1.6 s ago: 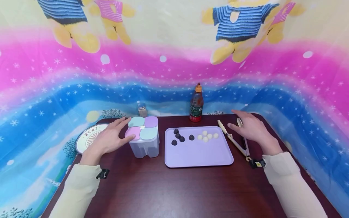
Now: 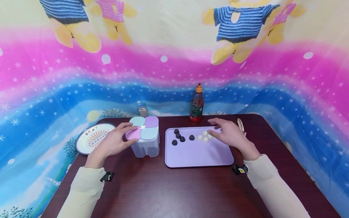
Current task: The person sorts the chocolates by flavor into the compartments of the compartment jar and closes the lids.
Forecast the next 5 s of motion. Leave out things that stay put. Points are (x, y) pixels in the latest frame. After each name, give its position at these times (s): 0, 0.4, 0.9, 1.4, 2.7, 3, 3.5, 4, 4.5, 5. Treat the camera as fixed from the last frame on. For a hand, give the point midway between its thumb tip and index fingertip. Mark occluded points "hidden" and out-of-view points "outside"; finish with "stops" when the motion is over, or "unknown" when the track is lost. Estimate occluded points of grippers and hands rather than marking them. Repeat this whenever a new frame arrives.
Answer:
right hand: (210, 127) (203, 129) (194, 132) (183, 135) (165, 135) (162, 135) (158, 134) (155, 135) stops

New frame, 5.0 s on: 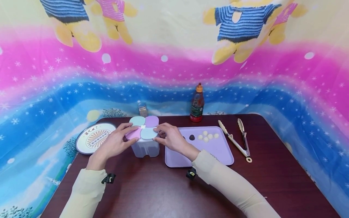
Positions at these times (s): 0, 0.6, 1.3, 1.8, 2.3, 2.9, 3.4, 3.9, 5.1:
light blue flip lid of the compartment jar: (149, 133) (149, 132) (149, 132) (149, 132) (149, 128) (146, 124) hidden hidden (146, 124)
right hand: (155, 136) (155, 135) (155, 135) (160, 134) (167, 133) (176, 132) (189, 129) (204, 128) (231, 131)

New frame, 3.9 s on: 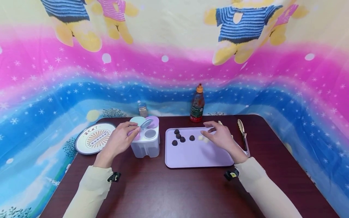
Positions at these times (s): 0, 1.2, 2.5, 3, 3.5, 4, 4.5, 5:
right hand: (204, 128) (231, 132) (244, 141) (243, 144) (246, 142) (246, 139) stops

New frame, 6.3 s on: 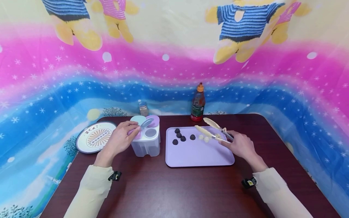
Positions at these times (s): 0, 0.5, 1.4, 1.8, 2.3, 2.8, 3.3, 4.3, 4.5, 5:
cream-tipped metal tongs: (219, 134) (210, 139) (205, 142) (205, 143) (205, 143) (204, 140) (199, 138) (186, 134) (183, 134) (175, 133)
dark chocolate piece: (193, 137) (193, 137) (193, 137) (191, 138) (191, 138) (188, 134) (180, 130) (166, 127) (163, 127) (156, 127)
right hand: (226, 137) (219, 142) (214, 145) (214, 146) (215, 146) (214, 144) (208, 142) (195, 139) (192, 138) (184, 138)

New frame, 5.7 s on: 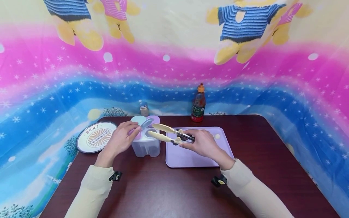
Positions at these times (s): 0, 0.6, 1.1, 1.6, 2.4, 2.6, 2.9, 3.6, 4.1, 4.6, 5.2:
cream-tipped metal tongs: (174, 135) (185, 134) (189, 138) (190, 144) (190, 145) (190, 145) (190, 144) (190, 139) (186, 135) (181, 134) (173, 134)
dark chocolate piece: (175, 144) (175, 144) (175, 144) (175, 144) (175, 142) (175, 142) (175, 140) (173, 133) (169, 129) (161, 127) (153, 129)
right hand: (183, 140) (193, 138) (198, 142) (198, 148) (198, 149) (198, 149) (198, 148) (198, 143) (196, 140) (190, 139) (182, 139)

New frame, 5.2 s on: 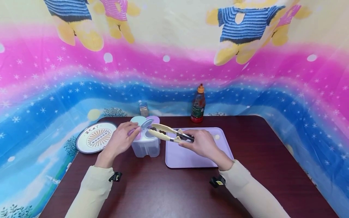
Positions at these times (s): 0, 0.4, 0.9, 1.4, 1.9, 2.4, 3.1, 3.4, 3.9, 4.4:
cream-tipped metal tongs: (173, 134) (173, 135) (178, 134) (189, 134) (195, 138) (197, 142) (197, 143) (197, 143) (196, 140) (192, 136)
dark chocolate piece: hidden hidden hidden (183, 140) (183, 140) (183, 140) (184, 138) (183, 138) (182, 134) (174, 129)
right hand: (182, 139) (181, 139) (187, 138) (197, 139) (204, 142) (206, 146) (205, 146) (205, 146) (205, 144) (200, 141)

